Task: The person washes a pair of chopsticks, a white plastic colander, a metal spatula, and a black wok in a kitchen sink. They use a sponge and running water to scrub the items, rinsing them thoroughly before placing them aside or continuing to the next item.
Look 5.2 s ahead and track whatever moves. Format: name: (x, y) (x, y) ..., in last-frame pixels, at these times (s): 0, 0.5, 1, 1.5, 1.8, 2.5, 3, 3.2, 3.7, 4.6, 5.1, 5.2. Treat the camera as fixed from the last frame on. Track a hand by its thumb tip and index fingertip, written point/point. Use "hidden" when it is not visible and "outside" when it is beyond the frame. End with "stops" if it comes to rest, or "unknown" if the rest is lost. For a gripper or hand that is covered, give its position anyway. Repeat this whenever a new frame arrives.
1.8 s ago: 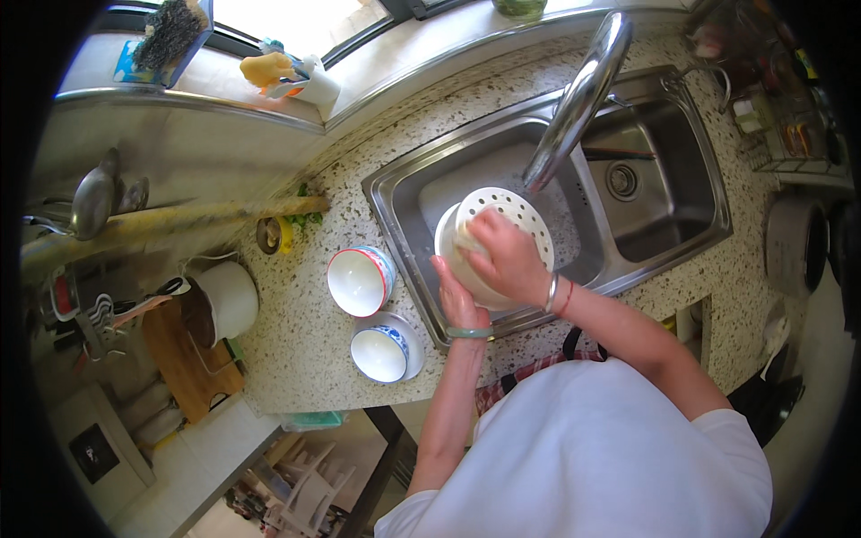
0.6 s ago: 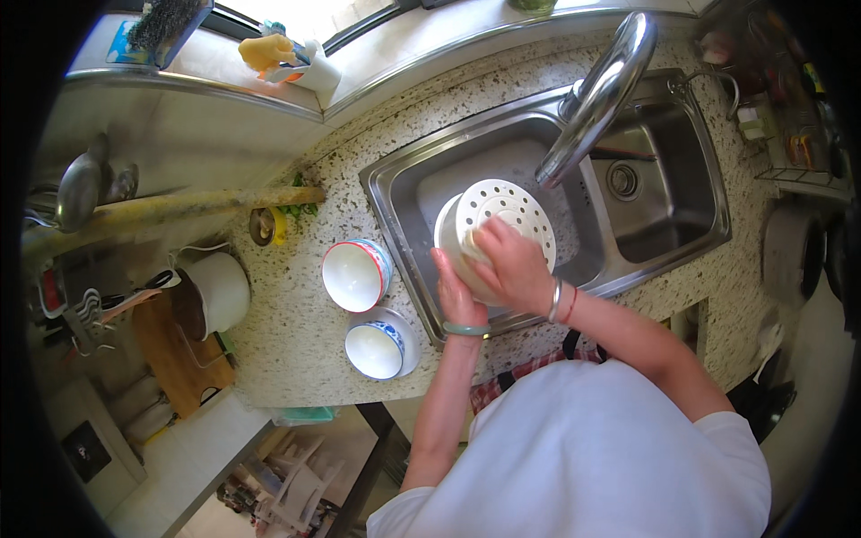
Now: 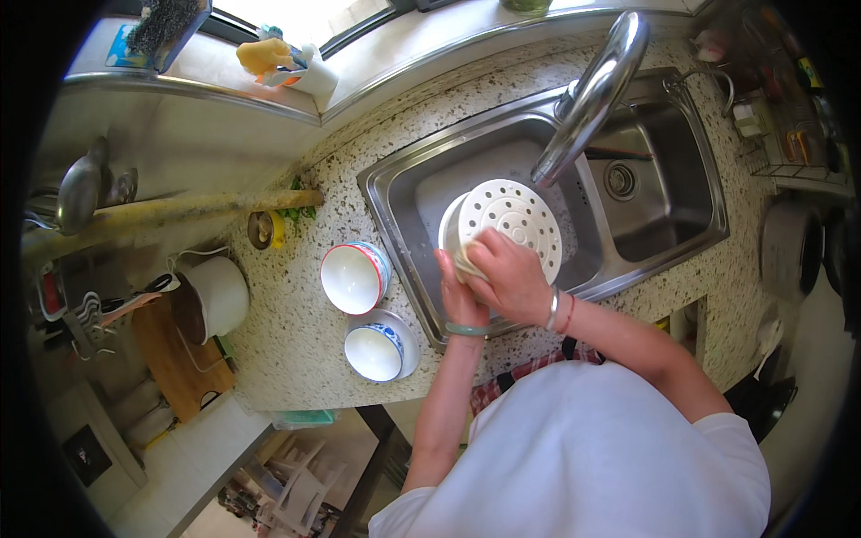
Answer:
white plastic colander: (500, 239) (487, 250) (495, 265) (473, 239) (516, 219) (627, 193) stops
pale yellow dish sponge: (465, 260) (525, 246) (520, 190) (541, 226) (539, 228) (534, 233) stops
black wok with wooden handle: hidden hidden hidden (763, 417) (763, 417) (763, 417) (763, 417) (763, 417) (763, 417) (762, 417) (761, 439) (759, 443)
slotted metal spatula: hidden hidden hidden hidden hidden hidden hidden hidden (754, 472) (749, 445) (757, 467) (761, 469)
left hand: (433, 255)/(463, 237) (424, 261)/(452, 242) (429, 273)/(458, 254) (518, 274)/(510, 267) (534, 280)/(537, 275) (643, 254)/(642, 221) (633, 238)/(631, 214) (642, 225)/(640, 198) (742, 312)/(739, 297) (724, 448)/(713, 451) (711, 472)/(708, 470) (700, 480)/(698, 478)
right hand: (470, 276)/(472, 256) (520, 254)/(528, 241) (517, 200)/(522, 193) (560, 221)/(549, 239) (573, 233)/(567, 225) (648, 198)/(649, 198) (645, 188)/(637, 194) (689, 196)/(656, 190) (775, 343)/(763, 309) (723, 453)/(729, 450) (725, 479)/(736, 473) (725, 483)/(737, 476)

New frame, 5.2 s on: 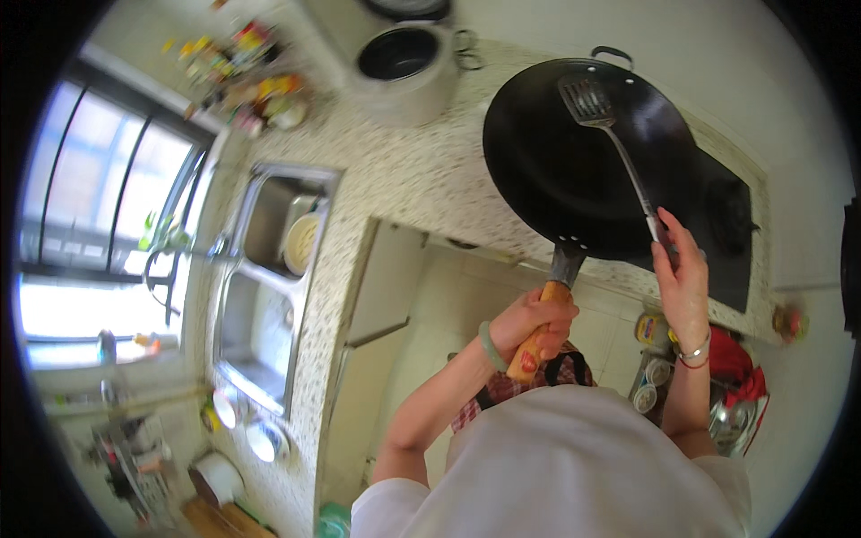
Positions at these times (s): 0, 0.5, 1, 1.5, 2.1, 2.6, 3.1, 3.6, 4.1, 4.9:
black wok with wooden handle: (589, 157) (262, 349) (205, 389) (201, 348) (196, 342) (199, 349) (227, 349) (250, 351) stops
slotted metal spatula: (622, 152) (250, 330) (237, 308) (263, 295) (268, 305) stops
left hand: (574, 308)/(566, 312) (346, 448)/(342, 445) (265, 444)/(270, 448) (247, 402)/(246, 409) (234, 395)/(240, 397) (243, 400)/(250, 400) (274, 397)/(283, 396) (285, 392)/(304, 392) (282, 401)/(291, 403) (127, 378)/(127, 359)
right hand: (661, 246)/(664, 213) (369, 329)/(349, 303) (290, 304)/(276, 294) (300, 297)/(289, 291) (321, 317)/(325, 313) (350, 310)/(351, 306) (323, 299)/(325, 293) (230, 379)/(241, 370) (245, 404)/(246, 390) (105, 329)/(107, 305)

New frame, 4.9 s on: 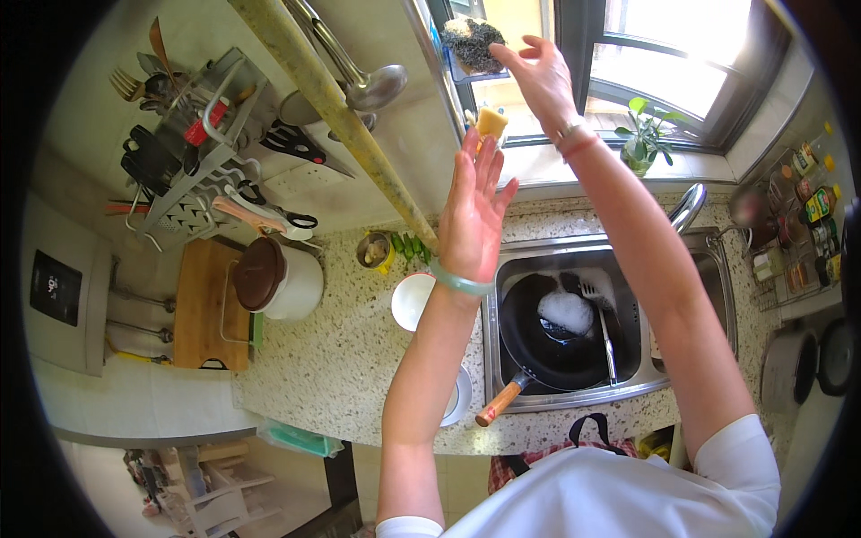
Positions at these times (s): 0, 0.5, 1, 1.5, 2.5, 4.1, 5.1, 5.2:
black wok with wooden handle: (558, 330) (558, 330) (558, 330) (553, 331) (554, 334) (550, 348) (550, 343) (551, 341)
steel wool scrubber: (474, 46) (472, 36) (536, 162) (550, 327) (540, 335) (513, 331) (548, 379) (559, 369)
left hand: (457, 155)/(478, 132) (475, 112)/(450, 89) (516, 177)/(507, 150) (522, 376)/(510, 378) (544, 392)/(532, 371) (561, 396)/(544, 389) (554, 401)/(545, 395) (553, 399)/(545, 393)
right hand: (495, 49)/(526, 40) (493, 34)/(496, 36) (555, 151)/(556, 146) (558, 338)/(555, 323) (533, 352)/(535, 336) (517, 342)/(519, 334) (562, 378)/(559, 374) (569, 370)/(566, 367)

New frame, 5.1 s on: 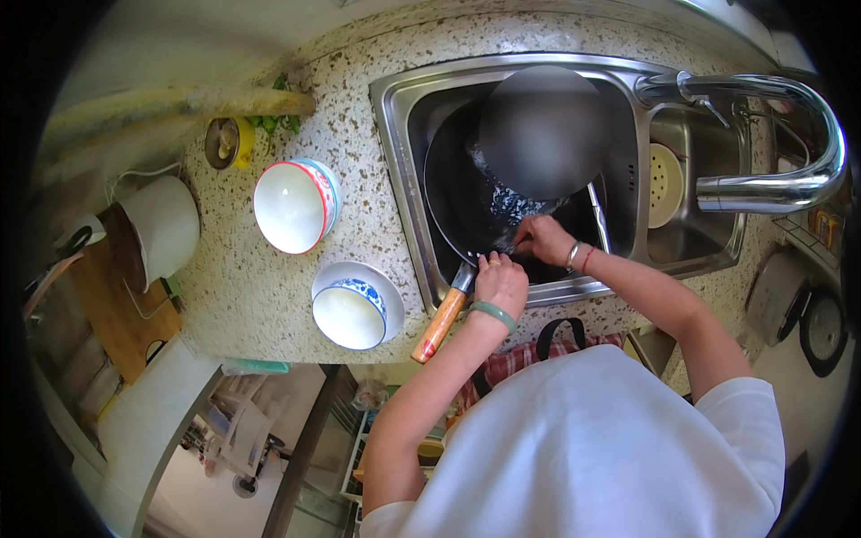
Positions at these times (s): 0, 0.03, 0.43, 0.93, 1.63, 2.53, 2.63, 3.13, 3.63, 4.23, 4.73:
slotted metal spatula: (596, 213) (596, 213) (596, 213) (596, 213) (596, 213) (542, 207) (530, 212) (527, 202) (528, 203) (523, 216) (527, 214)
steel wool scrubber: (509, 242) (522, 227) (534, 213) hidden hidden hidden hidden (515, 154) (503, 167) (499, 179) (496, 180)
left hand: (518, 280)/(506, 271) (517, 279)/(505, 270) (511, 271)/(503, 243) (510, 262)/(517, 239) (525, 254)/(527, 230) (525, 243)/(528, 242) (511, 256)/(516, 255) (509, 259)/(515, 257) (509, 253)/(515, 252) (508, 229)/(523, 233) (509, 228)/(521, 230)
right hand: (527, 241)/(523, 235) (535, 228)/(532, 224) (533, 226)/(532, 223) (536, 249)/(536, 246) (543, 247)/(540, 241) (545, 195)/(535, 179) (548, 189)/(536, 174) (515, 181)/(512, 165) (509, 190)/(499, 176) (510, 195)/(500, 183) (517, 189)/(502, 176)

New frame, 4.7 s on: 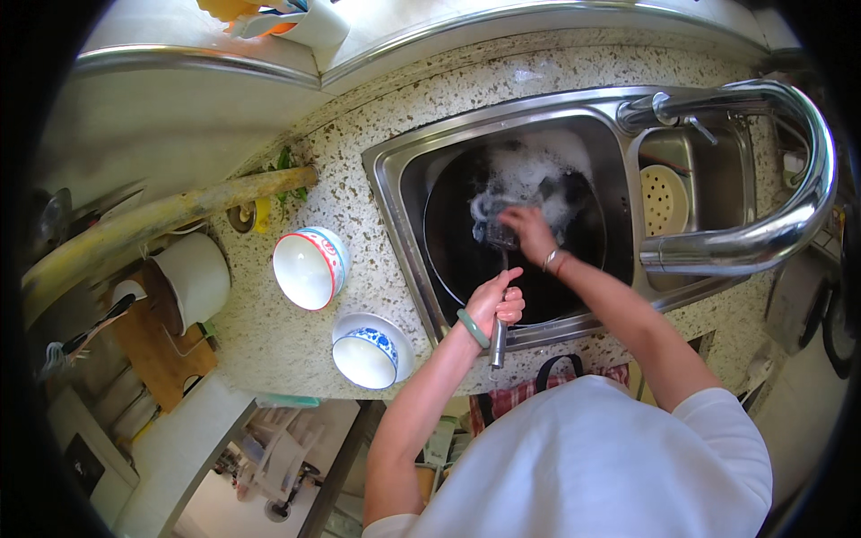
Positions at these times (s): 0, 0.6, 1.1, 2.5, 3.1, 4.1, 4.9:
black wok with wooden handle: (514, 233) (514, 233) (514, 233) (514, 233) (514, 233) (517, 233) (508, 259)
slotted metal spatula: (503, 269) (502, 261) (505, 273) (527, 290) (676, 266) (661, 233) (661, 233)
steel wool scrubber: (498, 222) (501, 261) (524, 190) hidden hidden hidden hidden
left hand: (506, 272)/(521, 271) (516, 276)/(517, 269) (506, 304)/(513, 285) (539, 299)/(546, 297) (571, 284)/(573, 277) (476, 350)/(456, 349) (480, 404)/(469, 396)
right hand: (519, 228)/(503, 218) (509, 254)/(512, 248) (519, 185)/(529, 189) (518, 277)/(518, 256) (670, 253)/(671, 236) (563, 204)/(562, 194) (576, 192)/(579, 171)

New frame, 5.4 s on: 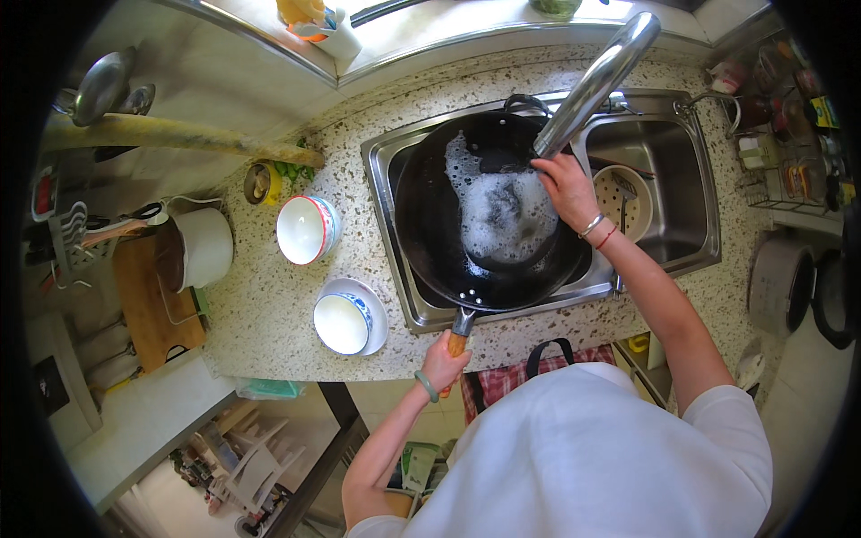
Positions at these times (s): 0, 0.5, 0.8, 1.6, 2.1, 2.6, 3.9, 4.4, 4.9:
steel wool scrubber: hidden hidden hidden hidden (535, 234) (479, 235) (457, 237) (454, 235) (457, 270)
left hand: (470, 352)/(462, 343) (474, 342)/(451, 338) (477, 310)/(450, 298) (436, 344)/(429, 309) (475, 341)/(457, 305) (475, 297)/(473, 294) (483, 285)/(468, 285) stops
right hand: (542, 178)/(538, 163) (498, 223)/(488, 205) (505, 239)/(495, 224) (520, 253)/(510, 235) (504, 276)/(493, 257) (500, 252)/(484, 235) (479, 272)/(458, 248) (470, 272)/(451, 250) (479, 289)/(454, 270)

